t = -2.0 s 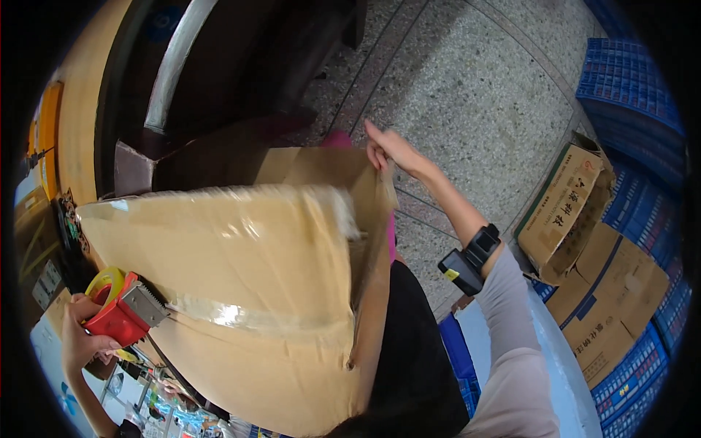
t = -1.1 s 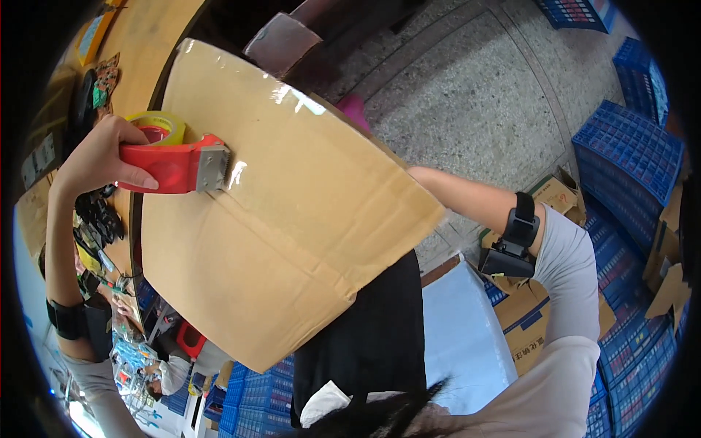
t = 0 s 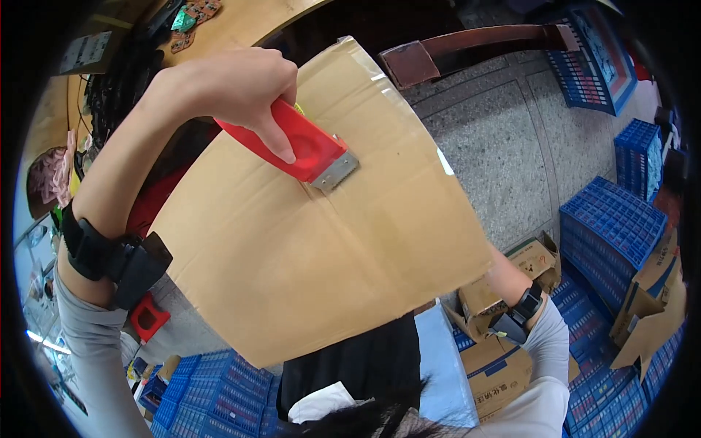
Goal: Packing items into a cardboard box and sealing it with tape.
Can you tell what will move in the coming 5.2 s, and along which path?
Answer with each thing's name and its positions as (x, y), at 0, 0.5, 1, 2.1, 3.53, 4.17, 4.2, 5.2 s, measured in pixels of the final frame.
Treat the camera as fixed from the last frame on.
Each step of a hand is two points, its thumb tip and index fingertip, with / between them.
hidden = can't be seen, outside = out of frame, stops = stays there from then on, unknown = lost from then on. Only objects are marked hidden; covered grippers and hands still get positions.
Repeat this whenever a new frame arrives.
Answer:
large brown cardboard box: (323, 219) (308, 210) (278, 233) (340, 327) (313, 190) (292, 192) (306, 194) (404, 243)
red tape dispenser with yellow tape roll: (294, 145) (271, 135) (209, 188) outside (396, 357) (416, 402) (422, 380) (431, 363)
left hand: (274, 157)/(264, 111) (261, 152)/(240, 110) (184, 221)/(169, 162) outside (383, 407)/(381, 376) outside/(395, 432) outside/(395, 423) (396, 427)/(398, 399)
right hand: (437, 179)/(415, 189) (405, 147)/(426, 124) (345, 186)/(331, 154) (380, 436)/outside (410, 236)/(405, 235) (412, 234)/(401, 232) (412, 233)/(397, 230) (454, 271)/(458, 222)

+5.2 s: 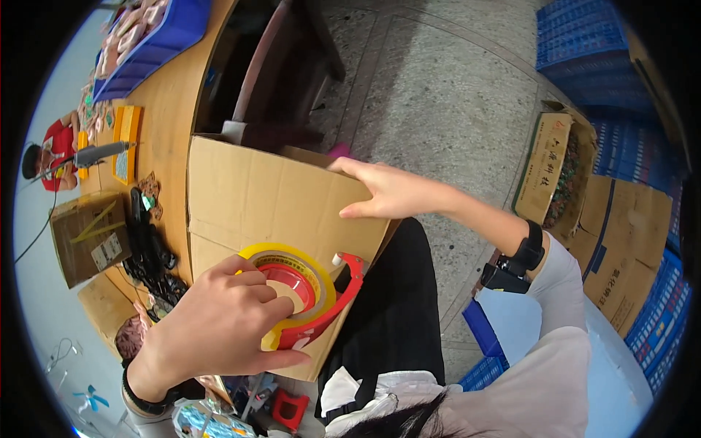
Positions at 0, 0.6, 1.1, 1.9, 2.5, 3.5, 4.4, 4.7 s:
large brown cardboard box: (279, 230) (283, 247) (275, 250) (278, 244) (294, 247) (277, 247) (266, 257) (257, 254)
red tape dispenser with yellow tape roll: (301, 296) (278, 294) (270, 287) (266, 283) (235, 283) (153, 225) (182, 211) (174, 213)
left hand: (300, 356)/(266, 323) (270, 330)/(243, 294) (260, 325)/(235, 289) (248, 309)/(232, 282) (205, 320)/(194, 286) (124, 249)/(120, 217) (163, 223)/(147, 202) (159, 224)/(145, 204)
right hand: (343, 219)/(327, 184) (388, 259)/(334, 241) (367, 245)/(336, 227) (374, 257)/(354, 247) (400, 272)/(382, 266) (390, 258)/(372, 253) (391, 254)/(362, 214) (305, 196)/(319, 182)

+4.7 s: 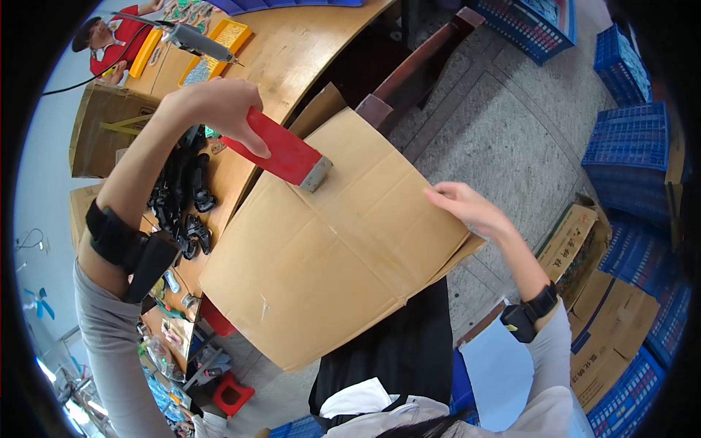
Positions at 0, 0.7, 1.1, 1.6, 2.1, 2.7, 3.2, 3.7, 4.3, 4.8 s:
large brown cardboard box: (337, 235) (361, 250) (391, 274) (366, 289) (354, 283) (336, 295) (327, 306) (305, 312) (291, 322) (245, 359)
red tape dispenser with yellow tape roll: (279, 151) (252, 206) (277, 290) (276, 336) (309, 347) (306, 352) (307, 360) (323, 358) (338, 334) (318, 399)
left hand: (260, 153)/(241, 124) (233, 226)/(206, 204) (265, 314)/(246, 301) (275, 357)/(273, 360) (305, 368)/(314, 357) (307, 371)/(308, 349) (309, 381)/(313, 367) (324, 377)/(324, 369) (345, 353)/(339, 345) (323, 421)/(317, 411)
right hand: (424, 200)/(425, 193) (440, 196)/(434, 180) (427, 177)/(405, 165) (311, 196)/(289, 187) (283, 222)/(280, 212) (292, 300)/(286, 284) (285, 302)/(285, 293) (279, 301)/(282, 292) (277, 314)/(279, 303) (246, 375)/(247, 366)

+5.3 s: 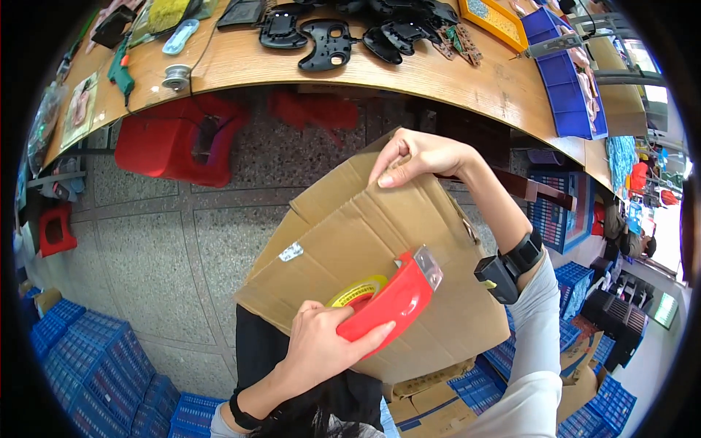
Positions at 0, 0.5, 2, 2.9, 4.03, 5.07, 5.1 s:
large brown cardboard box: (378, 263) (394, 256) (396, 245) (404, 240) (415, 232) (423, 230) (423, 230)
red tape dispenser with yellow tape roll: (386, 301) (424, 223) (289, 300) (269, 304) (226, 295) (251, 366) (266, 358)
left hand: (381, 334)/(361, 320) (425, 246)/(403, 244) (282, 330)/(268, 316) (268, 327)/(256, 311) (225, 305)/(225, 316) (262, 403)/(232, 388) (268, 400)/(246, 383)
right hand: (385, 189)/(373, 184) (397, 127)/(412, 123) (286, 238)/(307, 212) (307, 250)/(309, 236) (317, 304)/(328, 284) (285, 316)/(288, 311) (302, 296)/(306, 292)

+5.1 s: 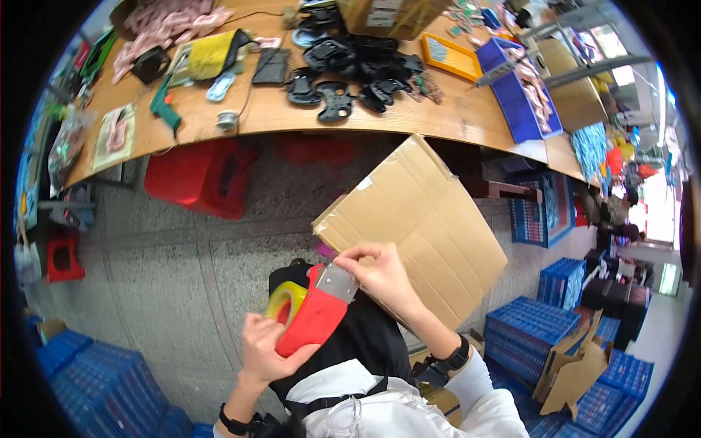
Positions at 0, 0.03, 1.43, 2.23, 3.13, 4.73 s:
large brown cardboard box: (416, 230) (416, 230) (416, 230) (406, 224) (410, 221) (385, 233)
red tape dispenser with yellow tape roll: (313, 310) (323, 305) (398, 243) (382, 229) (349, 250) (330, 293)
left hand: (317, 347)/(294, 338) (321, 345)/(305, 332) (404, 269)/(393, 261) (393, 256)/(377, 251) (351, 277)/(337, 272) (330, 314)/(317, 308)
right hand: (340, 265)/(340, 265) (348, 255)/(349, 256) (411, 144)/(410, 150) (401, 142)/(391, 157) (376, 147)/(392, 156) (327, 225)/(356, 221)

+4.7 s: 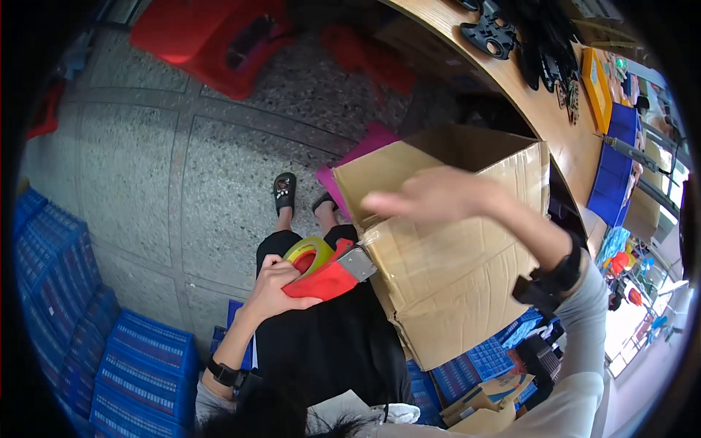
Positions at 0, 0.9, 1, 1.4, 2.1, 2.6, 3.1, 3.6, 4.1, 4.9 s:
large brown cardboard box: (449, 241) (437, 251) (435, 258) (435, 268) (562, 359) (579, 321) (555, 288) (518, 268) (504, 257) (508, 258)
red tape dispenser with yellow tape roll: (326, 272) (334, 279) (342, 299) (394, 424) (521, 263) (488, 288) (371, 335) (280, 317) (321, 253) (351, 247)
left hand: (316, 303)/(300, 284) (325, 310)/(307, 291) (330, 331)/(307, 312) outside (510, 295)/(491, 282) (473, 332)/(452, 312) (340, 392)/(330, 373) (258, 371)/(237, 344) (301, 283)/(293, 262) (335, 273)/(323, 257)
right hand: (389, 199)/(421, 202) (363, 257)/(392, 251) (373, 281)/(402, 277) (472, 437)/(505, 409) (540, 174)/(528, 196) (557, 160)/(546, 190) (550, 147)/(545, 180) (553, 146)/(553, 180) (561, 152)/(551, 176) (408, 225)/(435, 183)

